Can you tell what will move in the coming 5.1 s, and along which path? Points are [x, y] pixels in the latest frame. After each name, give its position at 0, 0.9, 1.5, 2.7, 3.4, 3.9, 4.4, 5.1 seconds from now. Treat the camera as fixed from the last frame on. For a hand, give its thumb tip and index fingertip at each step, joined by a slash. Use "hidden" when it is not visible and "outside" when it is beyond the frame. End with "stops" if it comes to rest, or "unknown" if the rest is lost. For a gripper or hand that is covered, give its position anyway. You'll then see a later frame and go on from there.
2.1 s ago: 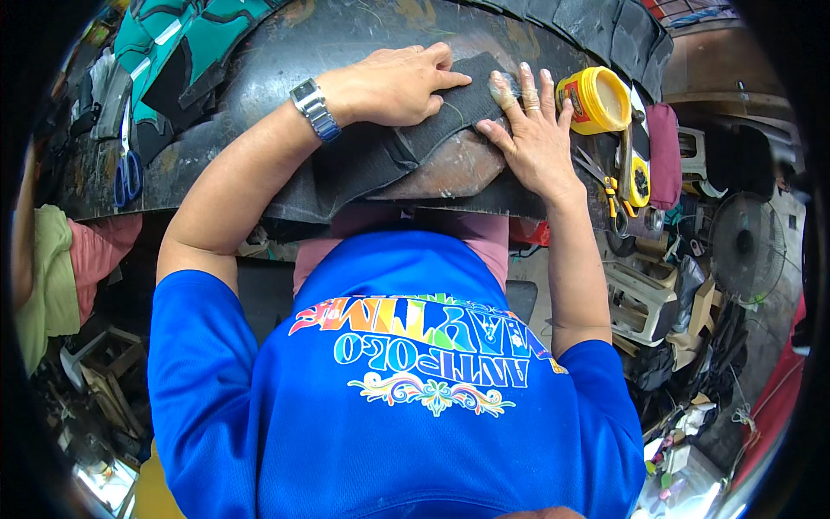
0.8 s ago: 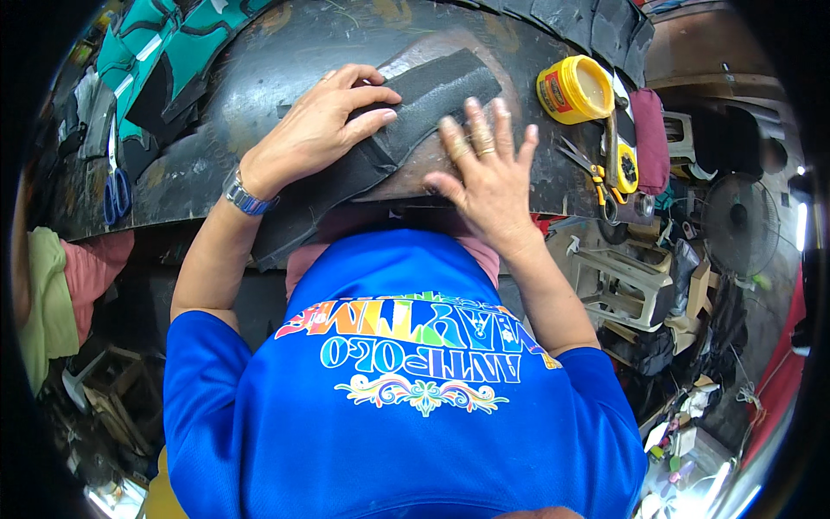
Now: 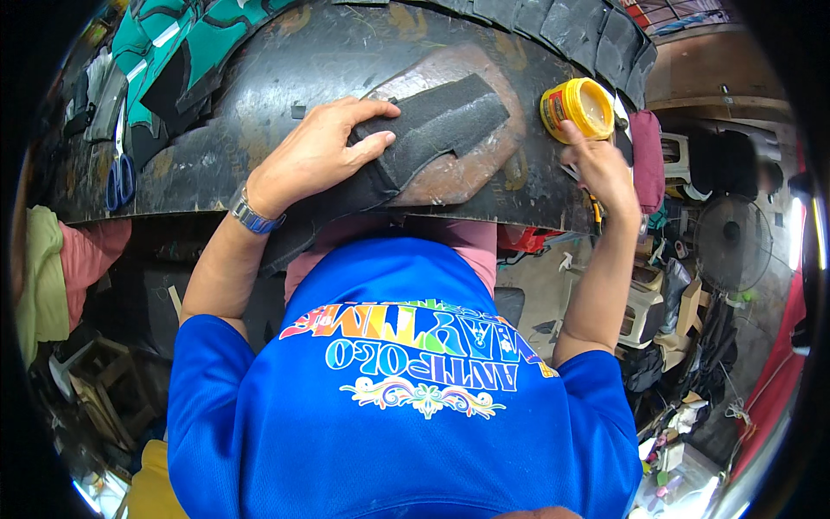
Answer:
black fabric shoe upper panel: [386, 158] [381, 165] [450, 93] [463, 136] [444, 102] [444, 104] [488, 83] [468, 63]
left hand: [388, 140]/[392, 113] [386, 139]/[396, 112] [460, 69]/[439, 33] [475, 75]/[475, 72] [460, 57]/[454, 34] [470, 78]/[464, 42] [492, 62]/[510, 23] [455, 41]/[470, 16]
right hand: [565, 125]/[570, 161] [419, 158]/[426, 95] [595, 98]/[602, 106] [501, 149]/[502, 89] [456, 147]/[473, 92] [426, 194]/[426, 129] [616, 138]/[590, 128] [531, 140]/[508, 136]

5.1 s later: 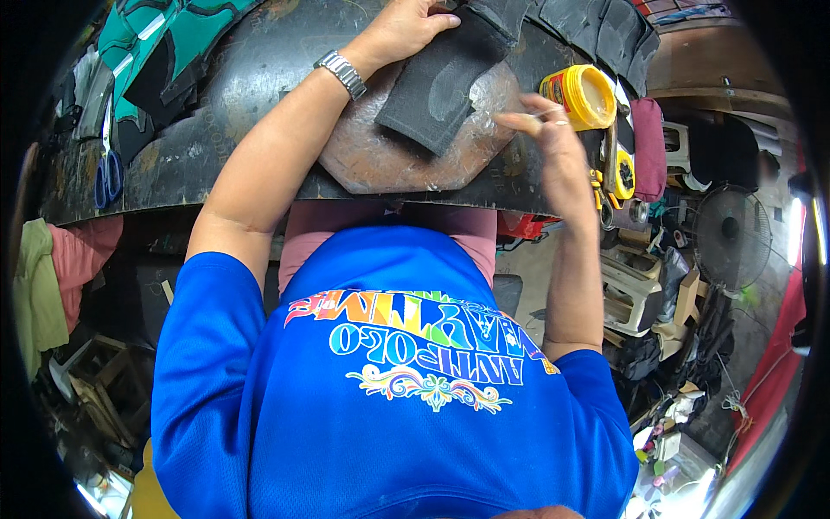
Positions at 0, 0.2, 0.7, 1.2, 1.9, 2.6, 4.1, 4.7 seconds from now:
right hand: [532, 124]/[507, 120] [445, 141]/[457, 92] [438, 192]/[435, 133] [425, 172]/[426, 115] [617, 82]/[615, 87] [424, 120]/[431, 68] [398, 176]/[391, 116] [553, 223]/[459, 146]

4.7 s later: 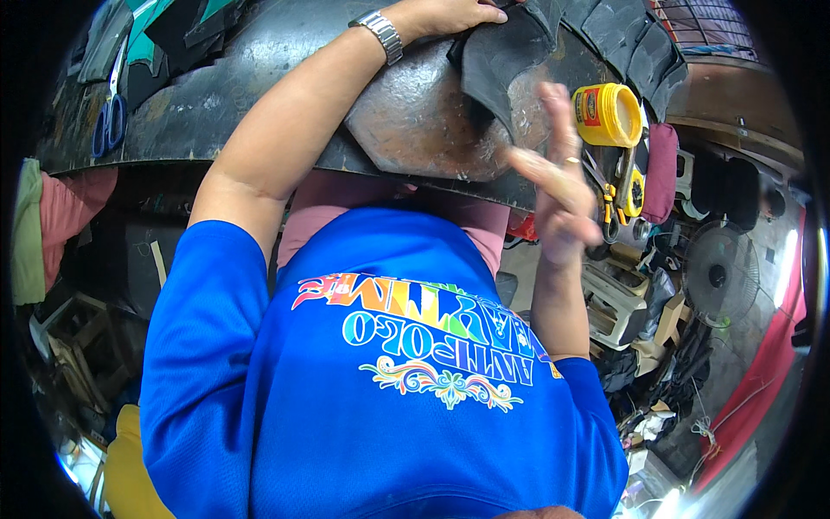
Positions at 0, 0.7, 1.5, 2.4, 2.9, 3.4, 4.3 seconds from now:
black fabric shoe upper panel: [508, 45] [504, 48] [526, 37] hidden outside outside outside
right hand: [587, 232]/[502, 141] [517, 170]/[494, 133] [443, 167]/[450, 121] [561, 164]/[610, 157] [560, 170]/[607, 163] [577, 174]/[616, 162] [573, 160]/[615, 149]

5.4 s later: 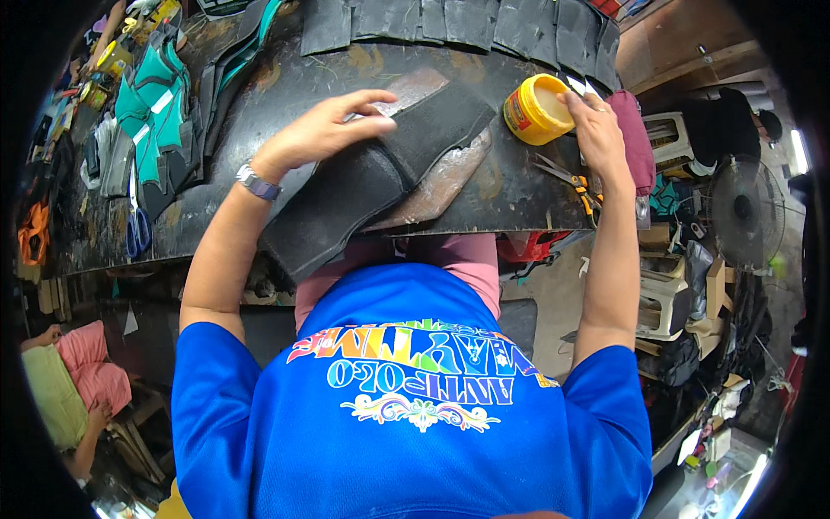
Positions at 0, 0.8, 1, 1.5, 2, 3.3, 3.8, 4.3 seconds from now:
black and teal shoe upper panel: [383, 166] [360, 187] [365, 184] [367, 189] [365, 194] [351, 193] [352, 193] [355, 204]
left hand: [381, 123]/[392, 105] [408, 145]/[418, 115] [407, 148]/[423, 112] [364, 169]/[370, 136] [361, 160]/[371, 137] [349, 157]/[364, 142] [348, 156]/[363, 140] [351, 179]/[363, 164]
right hand: [568, 95]/[572, 99] [462, 138]/[457, 113] [436, 159]/[469, 112] [438, 164]/[453, 110] [389, 231]/[386, 164] [426, 190]/[437, 159] [424, 204]/[417, 165] [565, 76]/[576, 98]

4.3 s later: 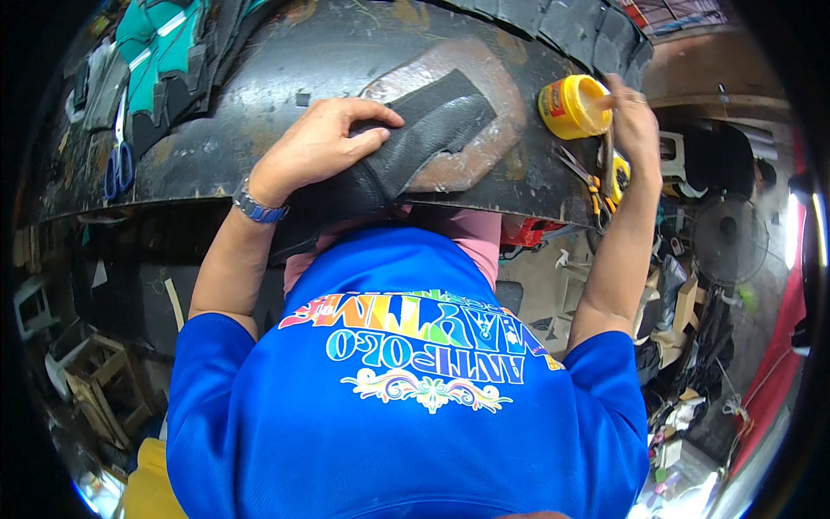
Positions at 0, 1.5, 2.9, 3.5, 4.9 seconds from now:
black and teal shoe upper panel: [373, 162] [426, 119] [479, 87] [465, 76] [470, 72]
left hand: [381, 134]/[393, 121] [437, 71]/[442, 23] [497, 43]/[502, 32] [485, 51]/[477, 25] [440, 68]/[458, 39]
right hand: [604, 83]/[604, 104] [611, 88]/[602, 86] [484, 133]/[489, 79] [449, 144]/[448, 103] [453, 131]/[457, 93]

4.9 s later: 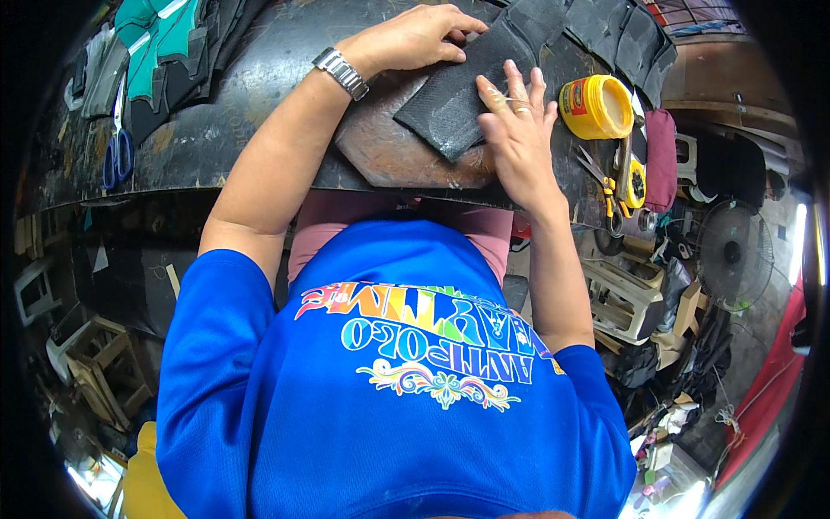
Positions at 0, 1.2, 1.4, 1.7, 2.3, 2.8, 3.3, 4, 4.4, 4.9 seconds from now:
black and teal shoe upper panel: [490, 62] [501, 60] [500, 61] [492, 52] [498, 58] [497, 66] [493, 58] [525, 57] outside outside
left hand: [458, 56]/[479, 27] [467, 45]/[468, 33] [466, 49]/[467, 39] [464, 44]/[466, 33] [457, 39]/[463, 26] [457, 37]/[462, 24] [470, 36]/[471, 18] [516, 46]/[529, 22] outside outside
right hand: [471, 125]/[476, 84] [638, 107]/[645, 113] [581, 118]/[582, 117] [443, 124]/[459, 71] [406, 183]/[407, 113] [445, 199]/[445, 146] [442, 197]/[451, 148] [510, 171]/[578, 145] [504, 169]/[573, 140] [504, 168]/[572, 136]

